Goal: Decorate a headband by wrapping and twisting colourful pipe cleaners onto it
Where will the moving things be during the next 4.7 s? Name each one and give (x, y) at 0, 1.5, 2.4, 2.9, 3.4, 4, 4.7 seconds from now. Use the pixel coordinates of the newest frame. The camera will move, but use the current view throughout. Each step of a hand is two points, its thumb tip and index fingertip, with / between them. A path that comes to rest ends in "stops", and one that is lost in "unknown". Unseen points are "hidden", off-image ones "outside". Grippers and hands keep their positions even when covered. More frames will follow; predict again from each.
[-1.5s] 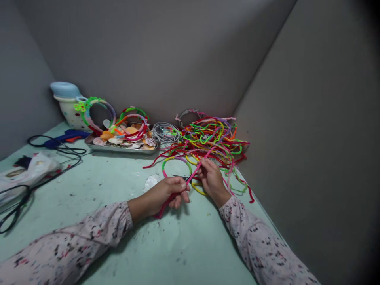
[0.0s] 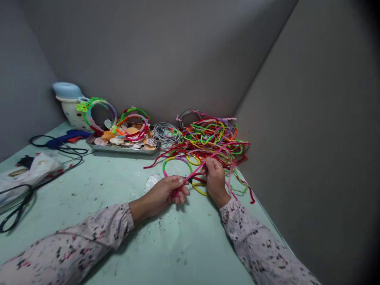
pink pipe cleaner: (201, 166) (213, 158) (210, 158) (208, 158) (207, 156) stops
left hand: (186, 181)/(188, 185) (190, 187)/(187, 189) (185, 188)/(182, 194) (185, 189)/(183, 197) (189, 188)/(188, 190) (187, 192)/(186, 192) (186, 194)/(186, 194)
right hand: (208, 158)/(205, 168) (201, 162)/(202, 172) (202, 161)/(200, 170) (201, 161)/(199, 171) (198, 163)/(198, 173) stops

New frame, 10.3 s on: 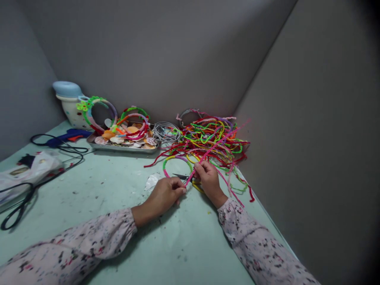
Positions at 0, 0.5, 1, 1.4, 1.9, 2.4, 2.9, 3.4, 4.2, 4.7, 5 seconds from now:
pink pipe cleaner: (208, 152) (208, 151) (207, 154) (209, 153) (210, 154) (201, 155) (206, 157) (204, 158) (191, 172) (192, 175) (195, 195)
left hand: (186, 190)/(184, 194) (189, 188)/(185, 189) (187, 187)/(183, 195) (187, 185)/(185, 193) (190, 186)/(190, 193) (189, 181)/(191, 187) (191, 187)/(188, 192) (191, 186)/(193, 191) (190, 181)/(190, 185) (191, 186)/(189, 192) (185, 173)/(184, 175)
right hand: (196, 164)/(198, 173) (196, 163)/(198, 172) (200, 160)/(198, 167) (204, 158)/(200, 164) (206, 157)/(203, 162) (198, 160)/(194, 168) (202, 158)/(200, 164) (203, 158)/(201, 164) (194, 163)/(191, 169) (195, 163)/(192, 167) (188, 173)/(187, 179)

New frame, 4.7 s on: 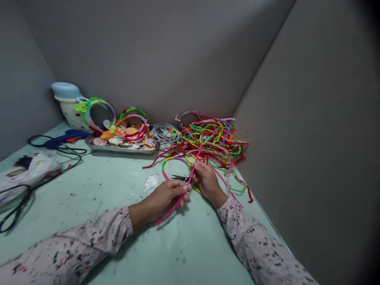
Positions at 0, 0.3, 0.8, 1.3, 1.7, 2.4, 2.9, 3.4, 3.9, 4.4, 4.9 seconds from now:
pink pipe cleaner: (191, 177) (194, 196) (193, 196) (186, 195) (186, 196) (187, 195) (188, 198) (189, 202) (187, 203) (190, 203) (191, 205)
left hand: (190, 187)/(188, 193) (183, 174)/(183, 176) (187, 163)/(189, 166) (183, 164)/(183, 168) (177, 158)/(180, 159) (177, 158)/(179, 159) (174, 156)/(175, 156) (173, 156)/(175, 156) (176, 156)/(179, 158) (173, 156)/(177, 158) (175, 157)/(175, 160)
right hand: (194, 164)/(191, 168) (187, 174)/(186, 180) (185, 176)/(182, 180) (178, 178)/(179, 184) (178, 183)/(179, 190) (180, 184)/(181, 191) (181, 187)/(182, 195) (179, 187)/(181, 195) (179, 179)/(176, 186) (179, 180)/(179, 187) (177, 183)/(181, 189)

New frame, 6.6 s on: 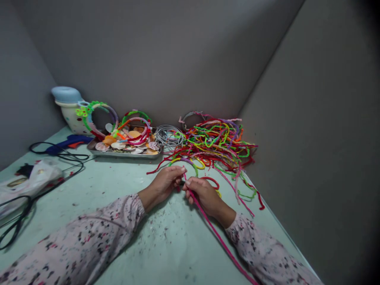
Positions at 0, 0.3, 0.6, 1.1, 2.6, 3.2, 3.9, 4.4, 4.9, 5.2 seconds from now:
pink pipe cleaner: (207, 220) (210, 224) (210, 221) (211, 221) (208, 221) (208, 221) (213, 222) (217, 221) (213, 223) (210, 223)
right hand: (186, 182)/(184, 190) (185, 183)/(185, 193) (189, 179)/(186, 187) (190, 179)/(187, 187) (186, 182)/(184, 190) (185, 181)/(183, 190) (191, 179)/(187, 186) (192, 178)/(189, 186) (189, 181)/(187, 190) (187, 182)/(185, 191)

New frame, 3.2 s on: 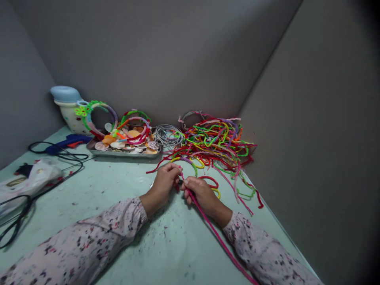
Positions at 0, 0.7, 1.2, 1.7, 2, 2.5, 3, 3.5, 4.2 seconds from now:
pink pipe cleaner: (207, 220) (211, 221) (216, 220) (212, 222) (209, 222) (208, 222) (202, 217) (195, 219) (199, 220)
left hand: (184, 169)/(180, 172) (186, 171)/(188, 170) (187, 171)/(188, 172) (188, 170)/(184, 173) (187, 170)/(182, 175) (186, 170)/(182, 174) (181, 166)/(179, 168) (186, 168)/(183, 171) (183, 168)/(179, 171)
right hand: (184, 181)/(182, 189) (190, 179)/(186, 186) (192, 177)/(188, 185) (188, 181)/(186, 189) (186, 182)/(185, 191) (185, 180)/(184, 189) (197, 169)/(192, 183) (190, 175)/(190, 187) (188, 181)/(190, 189)

